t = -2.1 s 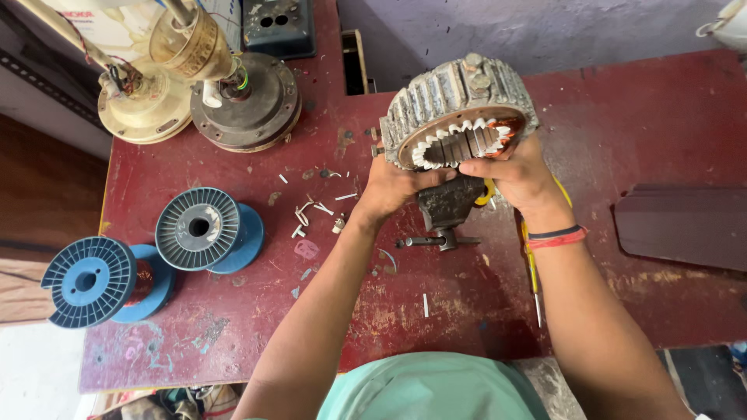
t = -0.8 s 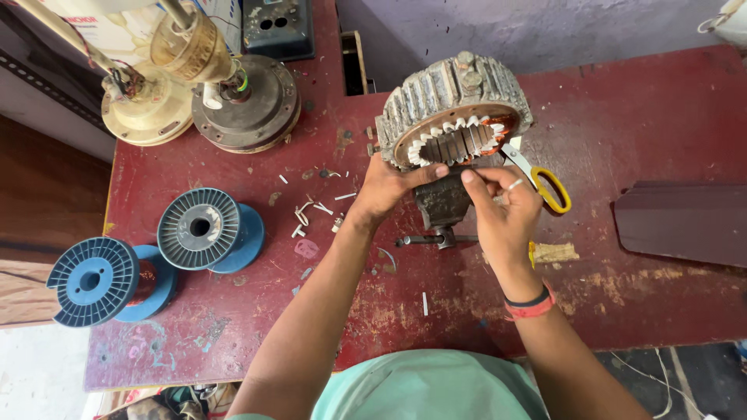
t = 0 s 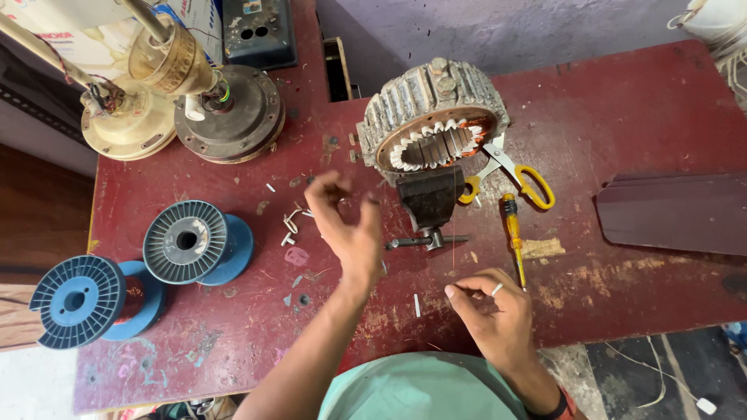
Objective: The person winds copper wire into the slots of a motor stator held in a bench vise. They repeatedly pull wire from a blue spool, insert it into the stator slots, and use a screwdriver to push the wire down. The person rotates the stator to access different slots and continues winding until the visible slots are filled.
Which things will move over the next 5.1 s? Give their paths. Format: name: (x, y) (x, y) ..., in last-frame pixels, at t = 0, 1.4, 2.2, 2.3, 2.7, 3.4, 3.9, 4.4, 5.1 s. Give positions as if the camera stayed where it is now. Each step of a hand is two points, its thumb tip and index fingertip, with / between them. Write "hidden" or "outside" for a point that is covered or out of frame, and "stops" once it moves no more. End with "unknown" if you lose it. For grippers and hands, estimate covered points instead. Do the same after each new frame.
thin copper wire strand: (453, 251) (434, 153) (428, 144) (431, 146) (426, 169) (448, 168) (451, 171) (461, 175) (464, 201)
left hand: (371, 195)/(344, 165) (301, 120)/(345, 120) (372, 71)/(405, 98) (371, 74)/(403, 98) (373, 76)/(403, 96) (376, 75)/(401, 97) (386, 67)/(422, 90) (393, 70)/(425, 87) (388, 79)/(421, 89)
right hand: (451, 289)/(456, 284) (446, 162)/(439, 139) (437, 154)/(435, 126) (439, 162)/(439, 130) (437, 206)/(422, 186) (446, 184)/(449, 171) (458, 190)/(450, 180) (475, 203)/(463, 195) (480, 226)/(469, 228)

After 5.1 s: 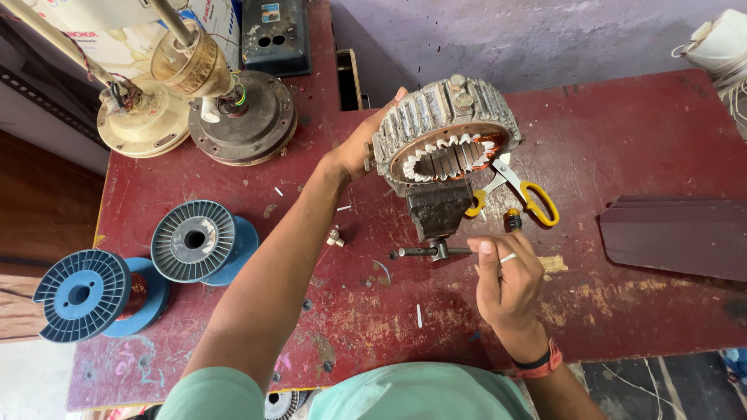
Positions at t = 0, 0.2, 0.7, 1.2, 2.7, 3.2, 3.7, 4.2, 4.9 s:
thin copper wire strand: (469, 216) (469, 218) (468, 222) (465, 225) (469, 280) (470, 285) (459, 205) (454, 188) (450, 198)
left hand: (398, 97)/(429, 107) (397, 98)/(428, 108) (392, 102)/(418, 107) (449, 191)/(434, 151) (439, 190)/(432, 159) stops
right hand: (486, 241)/(475, 242) (485, 245)/(474, 246) (480, 252)/(470, 250) (475, 251)/(466, 251) (478, 307)/(471, 309) (482, 307)/(472, 312) (550, 273)/(535, 249) (457, 182)/(460, 178) (457, 181)/(458, 184)

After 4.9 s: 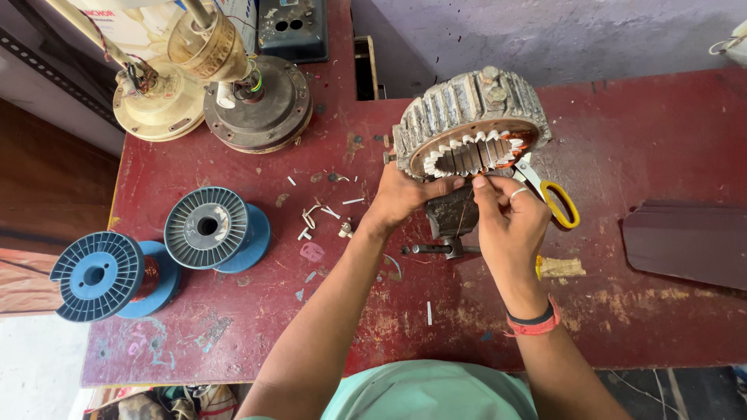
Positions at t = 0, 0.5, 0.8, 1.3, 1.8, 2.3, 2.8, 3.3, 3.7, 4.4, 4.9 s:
blue wire spool with grey ribbed top: (217, 230) (217, 230) (217, 230) (217, 230) (217, 230) (217, 230) (217, 230) (217, 230) (221, 235) (310, 278) (344, 204)
thin copper wire strand: (469, 196) (482, 199) (484, 198) (486, 197) (483, 195) (477, 192) (480, 195) (479, 208) stops
left hand: (460, 186)/(456, 156) (465, 184)/(460, 156) (463, 184)/(460, 156) (462, 184)/(459, 154) (460, 183)/(460, 153) (459, 185)/(456, 153) (457, 186)/(457, 151) (272, 229)/(244, 197) (267, 252)/(237, 211) (284, 278)/(282, 219) (274, 215)/(303, 181)
right hand: (480, 181)/(480, 183) (490, 189)/(489, 194) (488, 193)/(489, 199) (490, 197)/(489, 204) (506, 175)/(526, 98) (481, 177)/(476, 135) (487, 181)/(485, 135) (538, 244)/(527, 228) (490, 259)/(486, 267) (383, 368)/(416, 271) (393, 311)/(417, 253)

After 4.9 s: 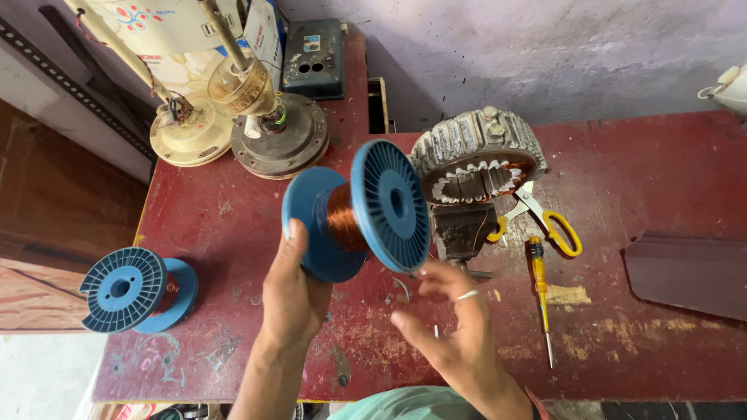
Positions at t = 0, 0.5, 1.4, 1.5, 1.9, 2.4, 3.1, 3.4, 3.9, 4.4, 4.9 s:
blue wire spool with grey ribbed top: (354, 217) (345, 233) (280, 212) (284, 226) (205, 221) (228, 234) (231, 239) stops
thin copper wire strand: (481, 226) (411, 304) (389, 312) (407, 275) (427, 262) (448, 252) (478, 237) (470, 224) (484, 222) (484, 238) (483, 263)
left hand: (291, 222)/(318, 194) (276, 244)/(311, 205) (227, 214)/(246, 186) (251, 218)/(240, 189) (175, 217)/(163, 199) (256, 240)/(223, 199) (376, 245)/(377, 229) (461, 258)/(472, 237) (475, 236)/(489, 211) (478, 242)/(491, 221) (478, 242)/(487, 225)
right hand: (397, 317)/(420, 263) (382, 291)/(382, 282) (409, 306)/(397, 314) (456, 288)/(441, 301) (582, 309)/(570, 314) (509, 386)/(497, 358) (495, 242)/(499, 230) (471, 217)/(483, 210) (482, 230)/(492, 228) (481, 250)/(489, 243) (487, 283)/(488, 275)

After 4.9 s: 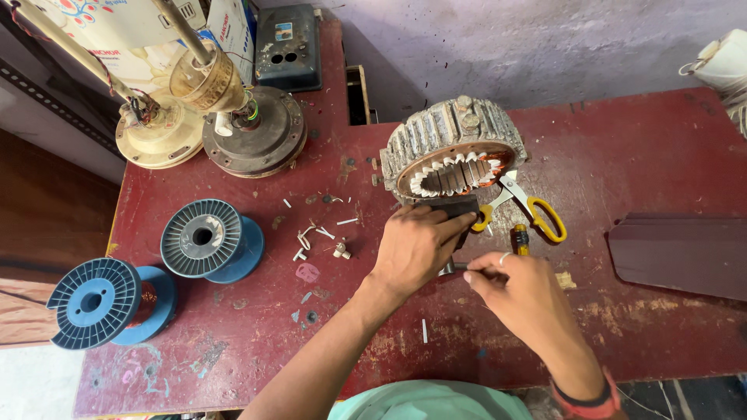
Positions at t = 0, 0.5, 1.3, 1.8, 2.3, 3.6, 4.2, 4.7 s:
thin copper wire strand: (469, 254) (487, 219) (441, 185) (442, 182) (454, 190) (470, 204) (470, 206) (464, 213)
left hand: (461, 235)/(469, 217) (462, 220)/(461, 209) (364, 113)/(421, 142) (393, 108)/(427, 132) (401, 111)/(425, 134) (411, 112)/(438, 127) (404, 122)/(431, 126) (365, 174)/(405, 135)
right hand: (471, 275)/(472, 267) (512, 220)/(502, 214) (457, 199)/(446, 172) (454, 195)/(448, 163) (461, 207)/(462, 182) (472, 220)/(472, 208) (457, 237)/(463, 221) (485, 251)/(494, 229)

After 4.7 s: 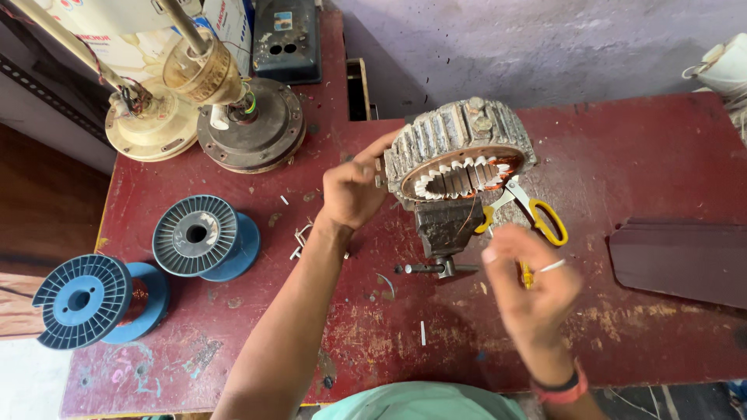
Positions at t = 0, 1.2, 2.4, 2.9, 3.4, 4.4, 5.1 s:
thin copper wire strand: (469, 215) (458, 204) (470, 222) (456, 228) (470, 259) (506, 236) (450, 189)
left hand: (369, 173)/(410, 133) (449, 210)/(446, 183) (413, 322)/(406, 316) (425, 275)/(429, 261) (469, 252)/(481, 229) (468, 233)/(465, 222) (365, 204)/(375, 198)
right hand: (491, 254)/(500, 232) (470, 201)/(464, 164) (482, 248)/(486, 231) (465, 220)/(465, 214) (458, 294)/(459, 289) (539, 260)/(532, 241) (480, 211)/(462, 176)

